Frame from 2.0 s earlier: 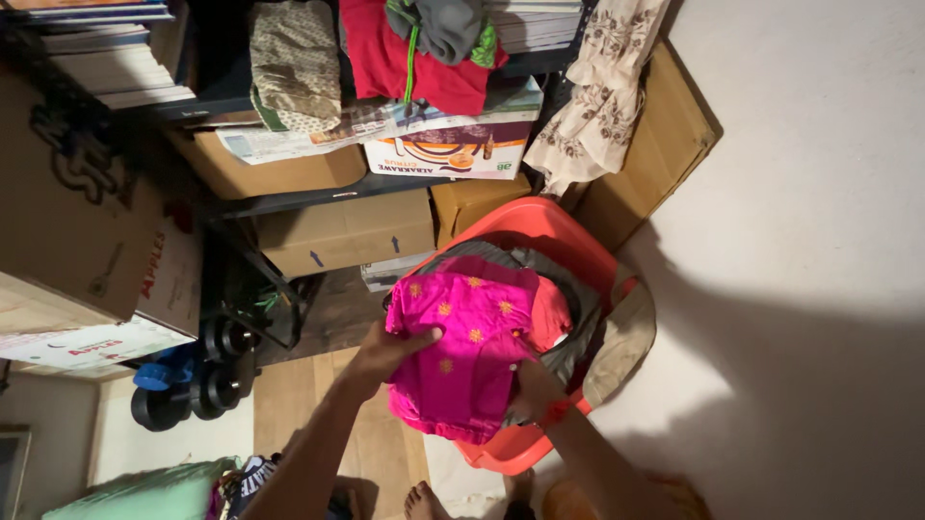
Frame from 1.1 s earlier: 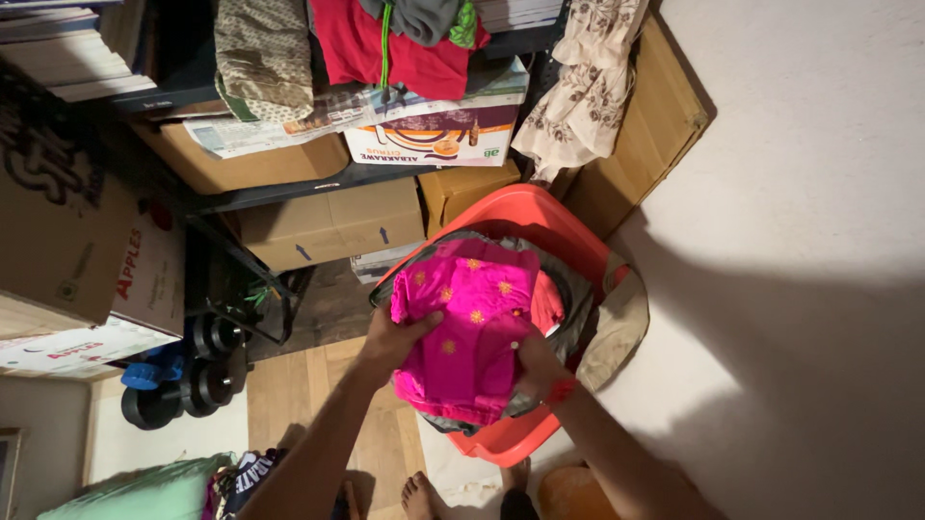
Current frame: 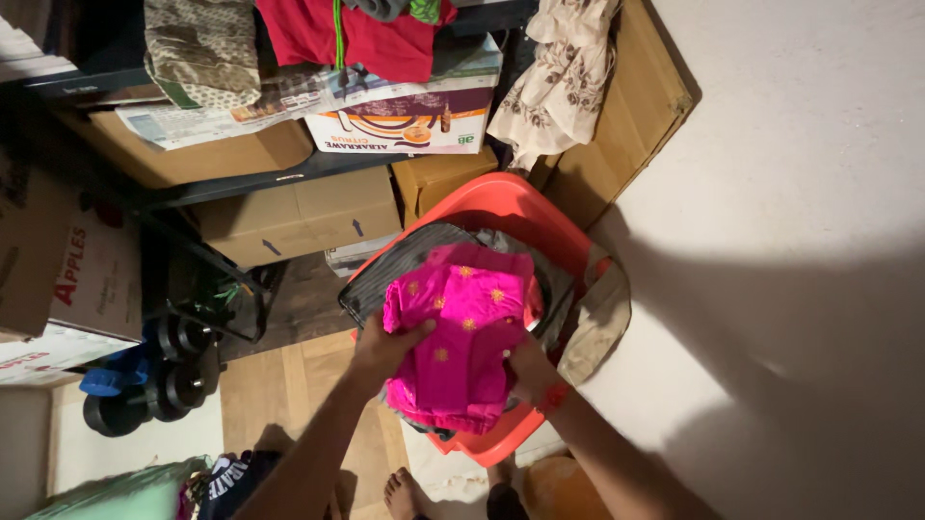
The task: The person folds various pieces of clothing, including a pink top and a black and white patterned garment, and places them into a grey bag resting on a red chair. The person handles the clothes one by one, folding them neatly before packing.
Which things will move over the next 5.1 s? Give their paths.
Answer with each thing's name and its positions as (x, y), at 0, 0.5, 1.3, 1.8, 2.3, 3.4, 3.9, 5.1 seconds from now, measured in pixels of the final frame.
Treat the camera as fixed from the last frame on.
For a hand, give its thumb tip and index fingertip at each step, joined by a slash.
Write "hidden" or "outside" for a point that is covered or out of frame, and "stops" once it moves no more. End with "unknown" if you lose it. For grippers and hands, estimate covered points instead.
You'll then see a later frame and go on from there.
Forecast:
pink top with gold motifs: (454, 344) (475, 352) (456, 393) (468, 381) (482, 373) (500, 311) (479, 341) (448, 343)
grey striped bag: (419, 260) (419, 260) (419, 260) (419, 260) (419, 260) (441, 313) (453, 316) (459, 323)
left hand: (431, 326)/(423, 313) (450, 370)/(452, 316) (439, 383)/(435, 367) (444, 371)/(448, 356) (458, 375)/(449, 335) (451, 418)/(454, 407) (438, 403)/(421, 359) (415, 358)/(412, 336)
right hand: (498, 329)/(485, 323) (487, 370)/(480, 350) (497, 371)/(480, 372) (508, 373)/(496, 359) (525, 348)/(506, 343) (514, 306)/(530, 282) (486, 331)/(494, 312) (452, 336)/(451, 312)

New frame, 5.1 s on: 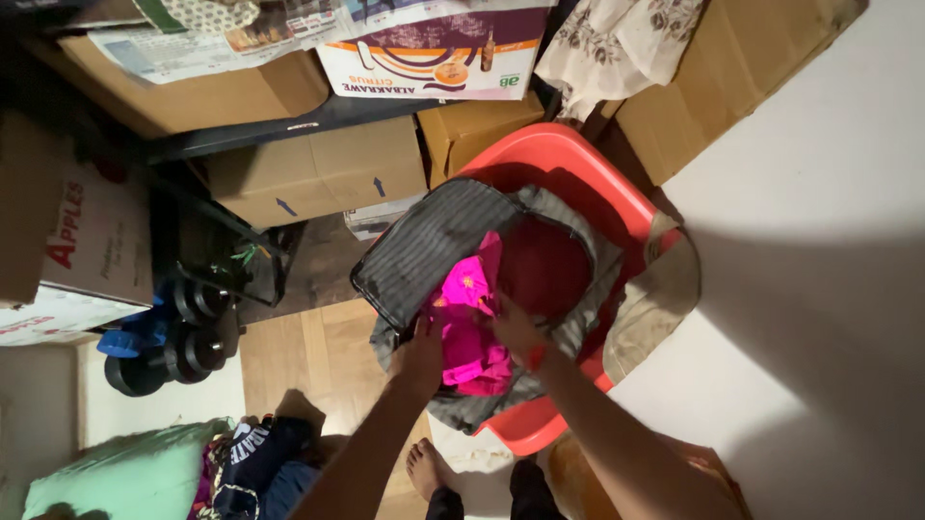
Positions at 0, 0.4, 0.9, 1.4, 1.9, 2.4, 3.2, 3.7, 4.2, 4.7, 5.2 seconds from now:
pink top with gold motifs: (471, 325) (468, 323) (470, 314) (463, 302) (472, 308) (472, 286) (467, 348) stops
left hand: (435, 341)/(430, 316) (458, 350)/(422, 303) (466, 363)/(437, 331) (462, 337)/(461, 329) (449, 330)/(460, 297) (459, 329)/(454, 294) (482, 353)/(460, 300) (449, 396)/(429, 354) outside outside outside
right hand: (475, 317)/(474, 291) (477, 314)/(467, 286) (486, 305)/(511, 263) (499, 316)/(486, 293) (485, 347)/(464, 311) (481, 336)/(470, 300) (553, 342)/(534, 285) (563, 394)/(540, 326) outside/(534, 518) outside outside

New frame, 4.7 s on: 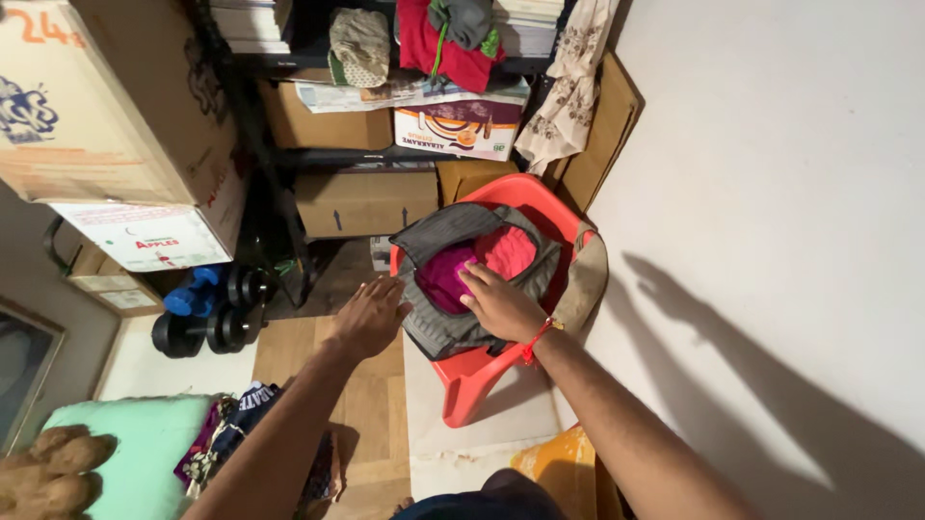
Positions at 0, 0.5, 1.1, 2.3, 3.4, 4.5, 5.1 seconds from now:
left hand: (408, 307)/(401, 283) (431, 365)/(423, 332) (451, 480)/(437, 437) outside outside outside/(170, 480) outside/(147, 492)
right hand: (463, 299)/(461, 272) (489, 360)/(485, 326) (497, 468)/(488, 426) outside outside/(330, 490) (297, 509)/(297, 465) (317, 506)/(306, 466)

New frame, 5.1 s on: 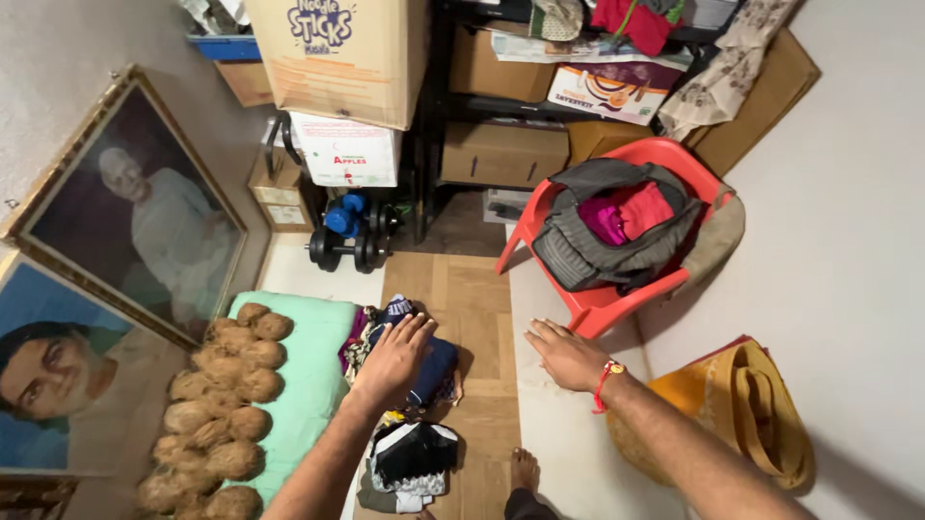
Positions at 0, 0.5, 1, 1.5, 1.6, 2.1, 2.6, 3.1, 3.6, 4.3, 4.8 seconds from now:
black and white patterned garment: (413, 456) (413, 456) (413, 456) (413, 456) (413, 456) (413, 456) (413, 456) (413, 456) (413, 456) (448, 483) (449, 481)
left hand: (427, 350)/(429, 322) (426, 351)/(426, 323) (451, 378)/(448, 331) (471, 417)/(459, 363) (482, 432)/(469, 377) (539, 477)/(522, 417) (505, 505)/(497, 438) (467, 475)/(460, 430) (454, 467)/(452, 433) (436, 483)/(436, 469) (432, 510)/(435, 481)
right hand: (543, 363)/(531, 333) (517, 387)/(499, 352) (515, 393)/(501, 358) (540, 424)/(523, 386) (552, 433)/(536, 394) (597, 486)/(578, 443) (566, 500)/(543, 456) (510, 481)/(502, 442) (483, 477)/(476, 444) (478, 489)/(470, 460) (475, 499)/(472, 465)

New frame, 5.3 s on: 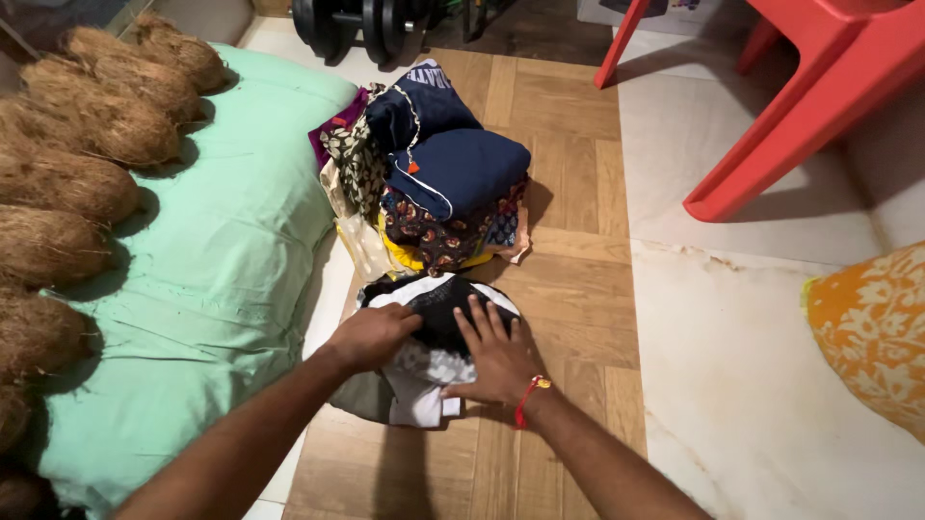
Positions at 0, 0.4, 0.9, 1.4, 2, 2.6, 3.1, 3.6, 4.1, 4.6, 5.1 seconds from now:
black and white patterned garment: (438, 326) (447, 321) (474, 307) (468, 296) (458, 299) (457, 294) (456, 284) (490, 163) hidden hidden hidden
left hand: (402, 339)/(412, 328) (402, 276)/(411, 287) (411, 259)/(398, 263) (460, 263)/(458, 269) (434, 263)/(425, 256) (437, 274)/(425, 255) (446, 266)/(430, 247) (473, 133)/(453, 124) unknown
right hand: (447, 397)/(463, 310) (478, 349)/(476, 302) (502, 293)/(504, 288) (456, 321)/(463, 268) (507, 248)/(486, 246) (507, 256)/(500, 253) (486, 265)/(511, 233) (542, 125)/(579, 110) unknown

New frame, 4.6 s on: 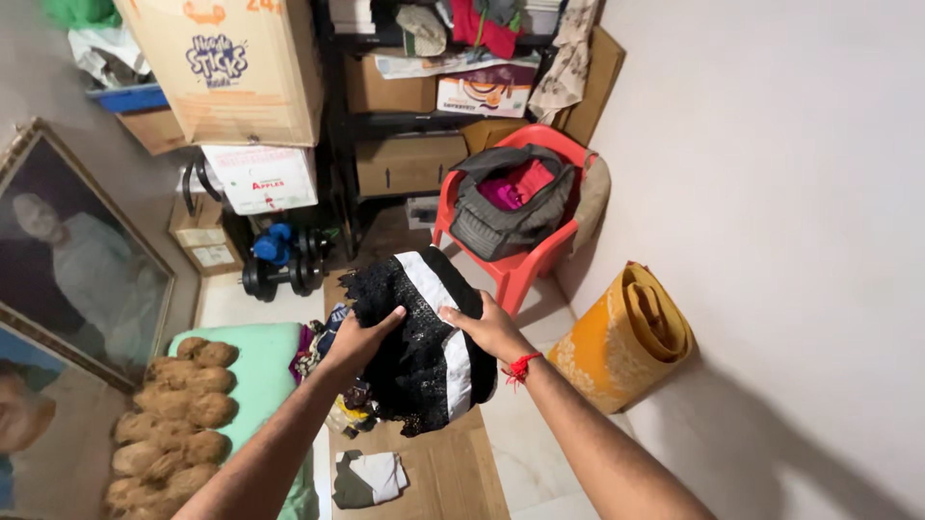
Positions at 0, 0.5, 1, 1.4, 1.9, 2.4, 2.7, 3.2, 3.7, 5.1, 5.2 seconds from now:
black and white patterned garment: (419, 339) (455, 343) (525, 322) (558, 300) (534, 257) (523, 210) (517, 200) (513, 173) (515, 156) (498, 165) (495, 166)
left hand: (401, 312)/(396, 306) (438, 313)/(431, 307) (507, 292)/(494, 291) (546, 289)/(523, 293) (518, 246)/(503, 258) (511, 196)/(498, 209) (507, 180)/(494, 193) (503, 151)/(496, 161) (507, 132)/(500, 138) (496, 143)/(489, 143) (496, 145)/(490, 146)
right hand: (442, 311)/(459, 300) (482, 317)/(485, 307) (553, 293)/(553, 283) (583, 272)/(579, 273) (563, 226)/(560, 237) (548, 187)/(546, 193) (541, 181)/(539, 192) (535, 156)/(535, 171) (537, 146)/(531, 166) (521, 172)/(515, 188) (523, 178)/(516, 190)

